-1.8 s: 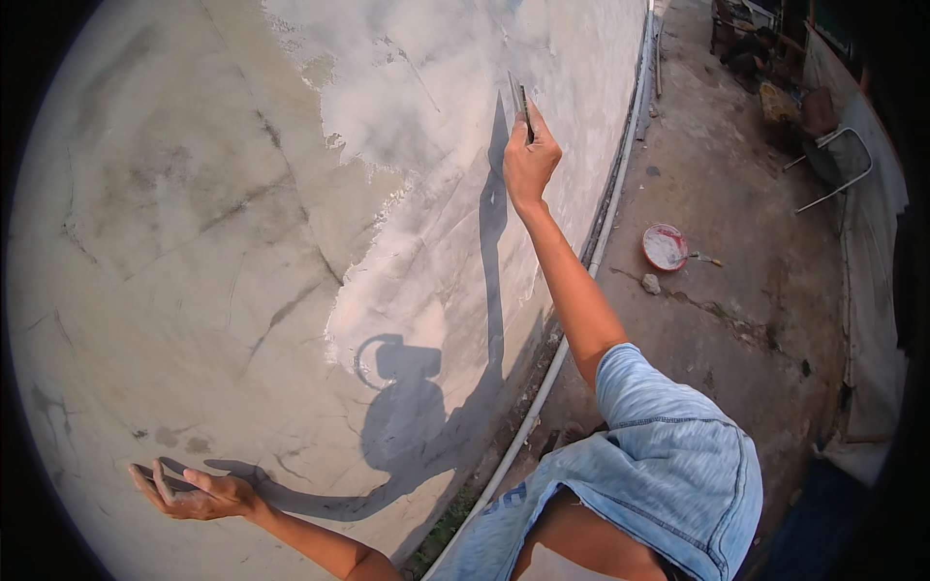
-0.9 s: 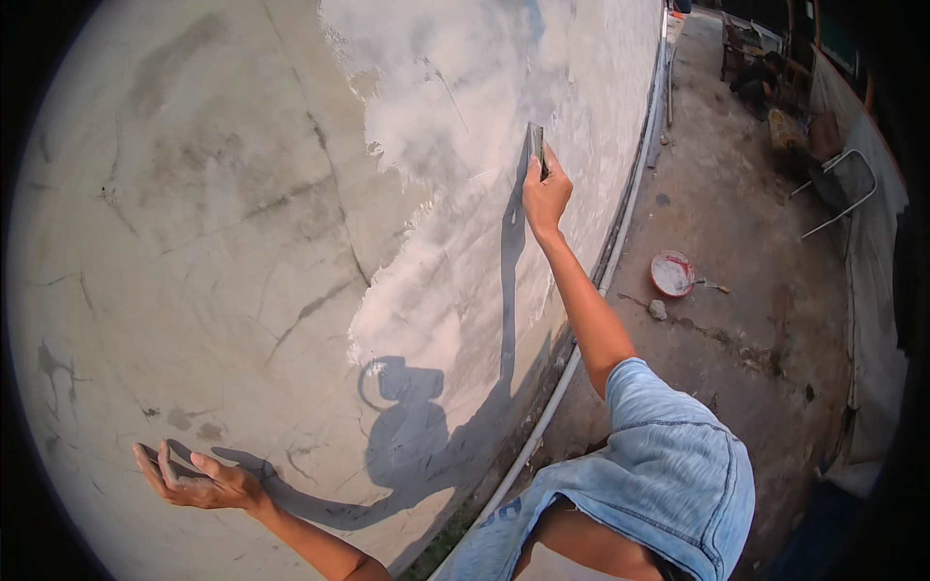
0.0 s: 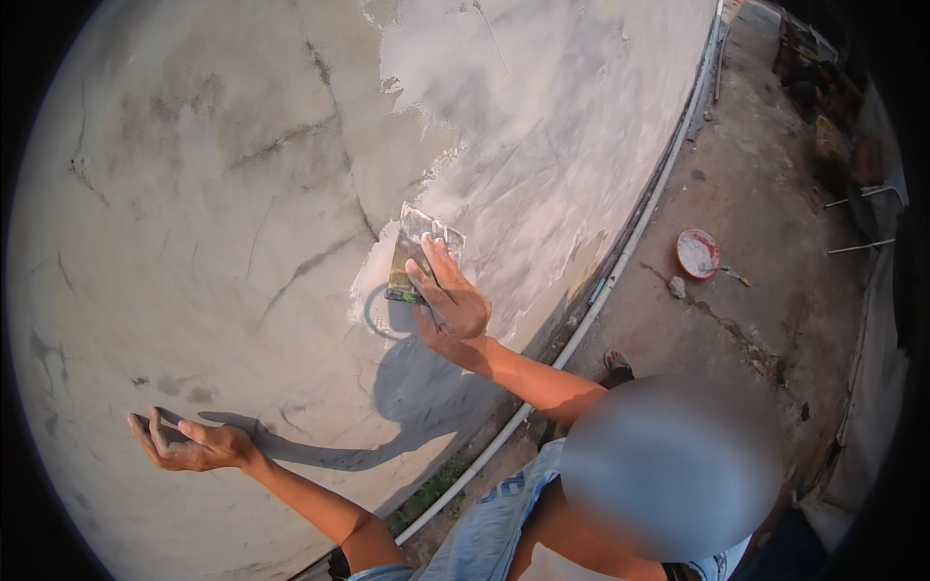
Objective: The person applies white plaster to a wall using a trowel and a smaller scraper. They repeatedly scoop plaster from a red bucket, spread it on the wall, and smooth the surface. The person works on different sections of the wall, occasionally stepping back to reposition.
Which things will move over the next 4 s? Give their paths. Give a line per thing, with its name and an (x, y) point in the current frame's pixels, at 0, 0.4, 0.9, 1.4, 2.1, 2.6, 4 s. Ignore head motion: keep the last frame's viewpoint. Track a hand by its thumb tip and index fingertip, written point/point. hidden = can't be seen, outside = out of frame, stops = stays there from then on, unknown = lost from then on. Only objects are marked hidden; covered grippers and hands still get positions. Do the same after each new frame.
wide rectangular metal scraper with green grip: (421, 253) (600, 103) outside outside (205, 86) (623, 235) (641, 268)
left hand: (177, 423)/(154, 409) (178, 425)/(157, 414) (177, 428)/(157, 421) (176, 432)/(158, 426) (178, 427)/(160, 416) (194, 430)/(179, 423) (645, 265)/(635, 278)
right hand: (429, 291)/(417, 257) (611, 121)/(611, 102) outside outside (246, 141)/(161, 135) (637, 235)/(629, 224) (678, 359)/(674, 359)

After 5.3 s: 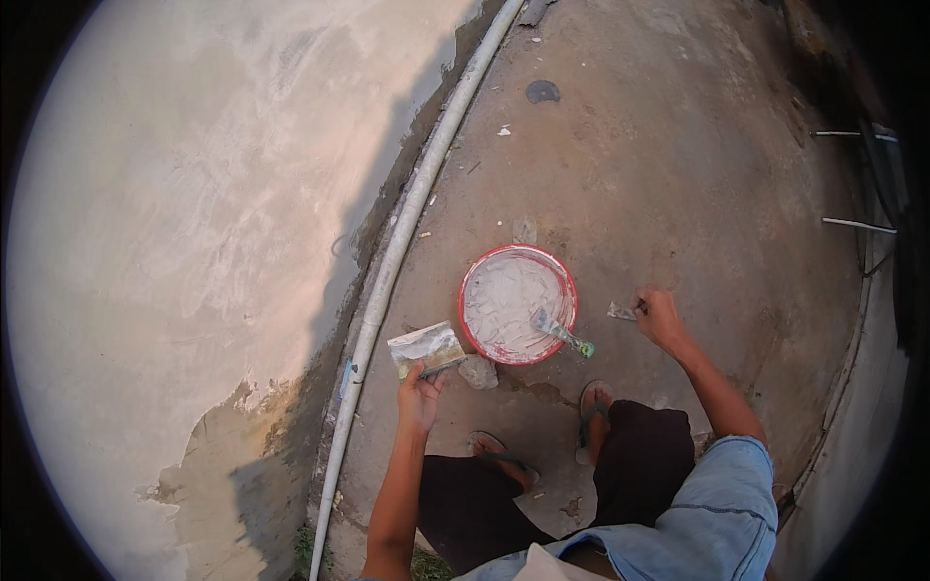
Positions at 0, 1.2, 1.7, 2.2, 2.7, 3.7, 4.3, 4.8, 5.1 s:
wide rectangular metal scraper with green grip: (427, 350) (508, 296) (517, 306) (519, 309) (519, 312) (523, 316) (526, 317) stops
narrow putty knife with yellow handle: (631, 314) (583, 310) stops
left hand: (421, 363)/(423, 349) (509, 309)/(505, 293) (517, 319)/(513, 303) (519, 322)/(514, 304) (518, 326)/(510, 308) (522, 330)/(516, 314) (525, 331)/(519, 315) (530, 336)/(524, 320) (530, 336)/(524, 321)
right hand: (643, 312)/(643, 303) (595, 325)/(587, 311) (592, 326)/(584, 313) (594, 325)/(586, 313) (595, 326)/(587, 315) stops

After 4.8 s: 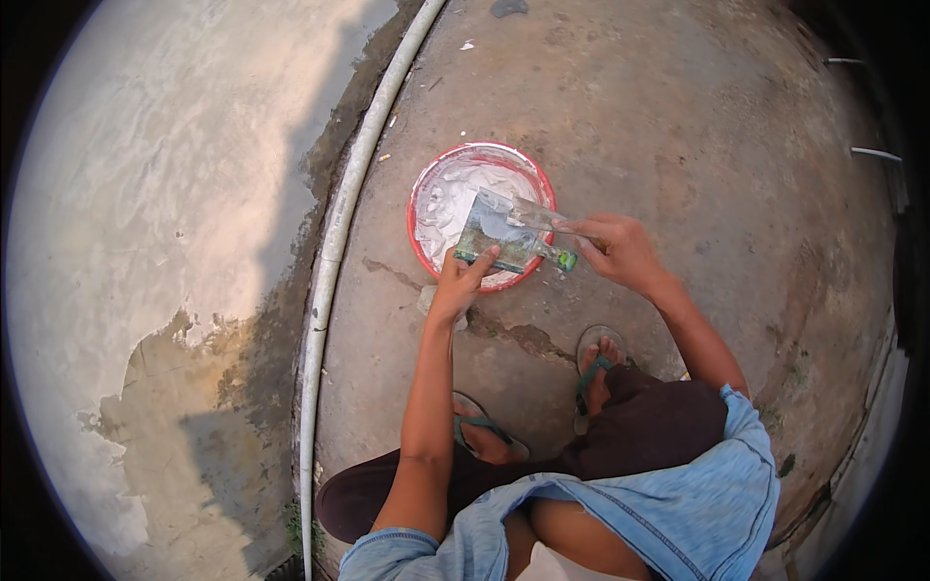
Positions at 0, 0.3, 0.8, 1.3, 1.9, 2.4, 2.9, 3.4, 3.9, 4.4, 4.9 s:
wide rectangular metal scraper with green grip: (500, 232) (492, 228) (492, 232) (495, 234) (464, 225) (403, 219) (437, 217) (417, 215) (432, 215) (445, 215) (458, 217)
narrow putty knife with yellow handle: (558, 222) (561, 221) (556, 221) (542, 219) (547, 195) (567, 205) (562, 196) (534, 238) (531, 228) (523, 220) (534, 226)
left hand: (491, 247)/(487, 232) (490, 246)/(486, 233) (490, 248)/(486, 234) (494, 252)/(489, 236) (460, 239)/(457, 223) (400, 239)/(398, 220) (428, 244)/(430, 209) (413, 227)/(371, 208) (436, 229)/(398, 202) (451, 232)/(407, 201) (460, 233)/(423, 201)
right hand: (583, 241)/(564, 224) (585, 241)/(564, 222) (580, 241)/(560, 221) (564, 241)/(543, 219) (558, 209)/(549, 177) (568, 207)/(557, 185) (580, 211)/(575, 193) (554, 252)/(534, 232) (553, 247)/(536, 225) (548, 243)/(529, 222) (557, 251)/(539, 227)

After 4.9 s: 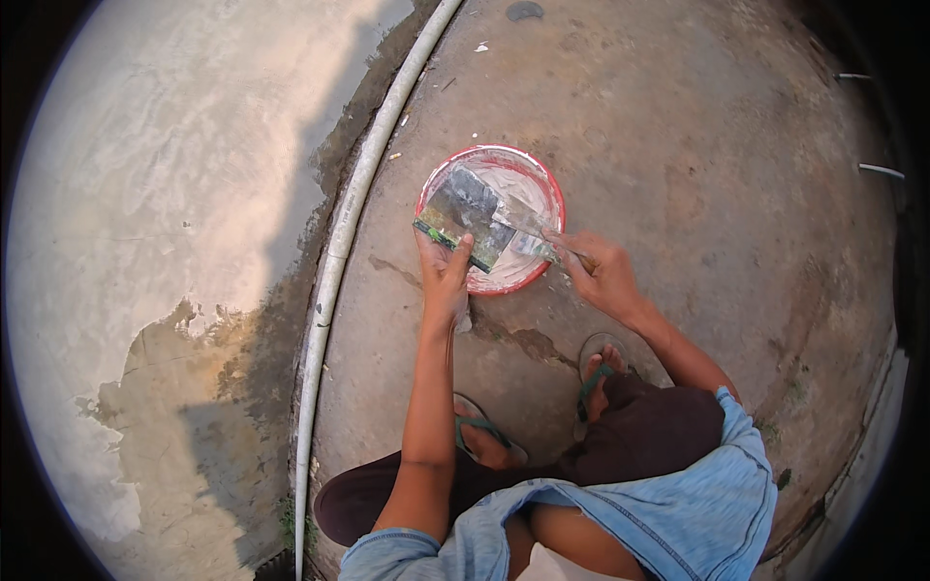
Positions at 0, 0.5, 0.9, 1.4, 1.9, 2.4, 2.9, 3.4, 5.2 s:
wide rectangular metal scraper with green grip: (466, 219) (467, 215) (544, 199) (567, 208) (530, 188) (535, 189) (543, 200) (546, 205) (557, 195)
narrow putty knife with yellow handle: (542, 231) (547, 229) (605, 206) (711, 190) (616, 234) (611, 230) (603, 226) (604, 220) (618, 240)
left hand: (468, 235)/(433, 201) (474, 231)/(439, 196) (544, 216)/(515, 171) (561, 218)/(536, 173) (531, 203)/(494, 167) (539, 205)/(491, 179) (548, 216)/(510, 184) (548, 216)/(510, 179) (560, 208)/(527, 169)
right hand: (564, 258)/(548, 233) (570, 253)/(554, 229) (621, 235)/(610, 209) (719, 218)/(724, 199) (636, 260)/(621, 234) (628, 254)/(619, 227) (619, 252)/(609, 227) (620, 245)/(608, 221) (634, 265)/(620, 239)

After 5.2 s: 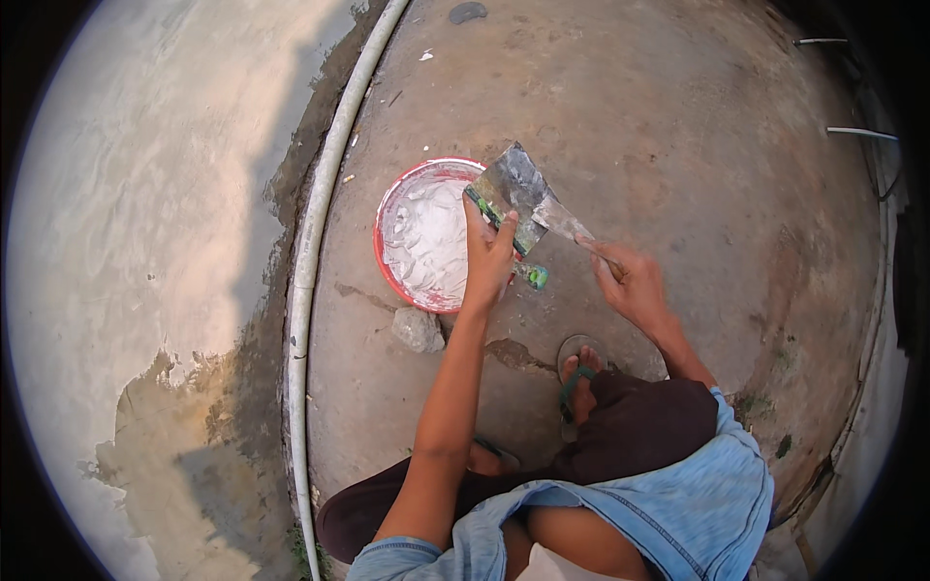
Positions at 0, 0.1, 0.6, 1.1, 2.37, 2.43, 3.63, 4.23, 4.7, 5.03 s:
wide rectangular metal scraper with green grip: (511, 199) (512, 199) (506, 194) (505, 188) (462, 199) (469, 200) (500, 189) (521, 190) (553, 193) (551, 195)
narrow putty knife with yellow handle: (580, 237) (573, 220) (576, 219) (638, 176) (557, 231) (561, 233) (577, 224) (577, 222) (593, 200) (591, 206)
left hand: (515, 213)/(477, 176) (516, 212)/(477, 175) (510, 208)/(479, 176) (513, 202)/(516, 175) (463, 222)/(441, 197) (471, 221)/(447, 195) (507, 211)/(492, 179) (529, 212)/(518, 183) (548, 213)/(537, 186) (547, 216)/(536, 192)
right hand: (599, 260)/(582, 236) (597, 251)/(580, 228) (595, 239)/(582, 217) (627, 179)/(601, 181) (574, 250)/(564, 230) (578, 252)/(567, 233) (593, 244)/(582, 222) (594, 238)/(585, 219) (606, 223)/(599, 204) (604, 223)/(598, 205)

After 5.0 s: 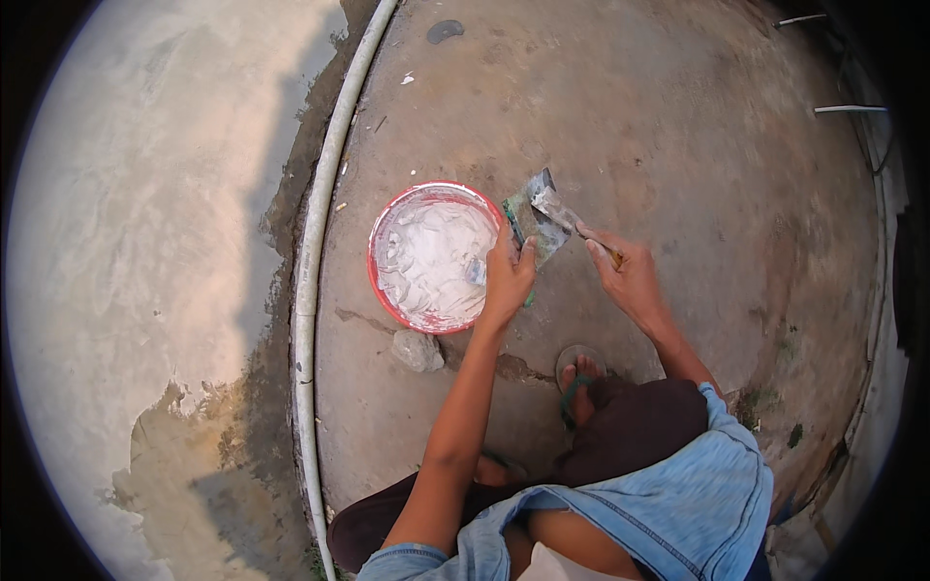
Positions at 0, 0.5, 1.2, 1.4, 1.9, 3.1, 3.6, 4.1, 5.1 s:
wide rectangular metal scraper with green grip: (538, 216) (531, 215) (516, 210) (517, 211) (513, 206) (513, 205) (518, 205) (510, 206) (491, 213)
narrow putty knife with yellow handle: (577, 225) (607, 228) (564, 238) (563, 243) (559, 249) (570, 226) (564, 231) (553, 240) (565, 232)
left hand: (535, 238)/(523, 214) (528, 228)/(513, 204) (525, 234)/(505, 208) (524, 237)/(520, 235) (520, 231)/(520, 245) (525, 231)/(520, 230) (525, 224)/(521, 258) (525, 238)/(521, 240) (504, 235)/(491, 216)
right hand: (591, 241)/(584, 223) (618, 244)/(601, 237) (578, 263)/(569, 244) (575, 264)/(567, 246) (572, 265)/(564, 247) (578, 249)/(571, 232) (576, 248)/(568, 227) (569, 249)/(561, 234) (580, 246)/(572, 224)

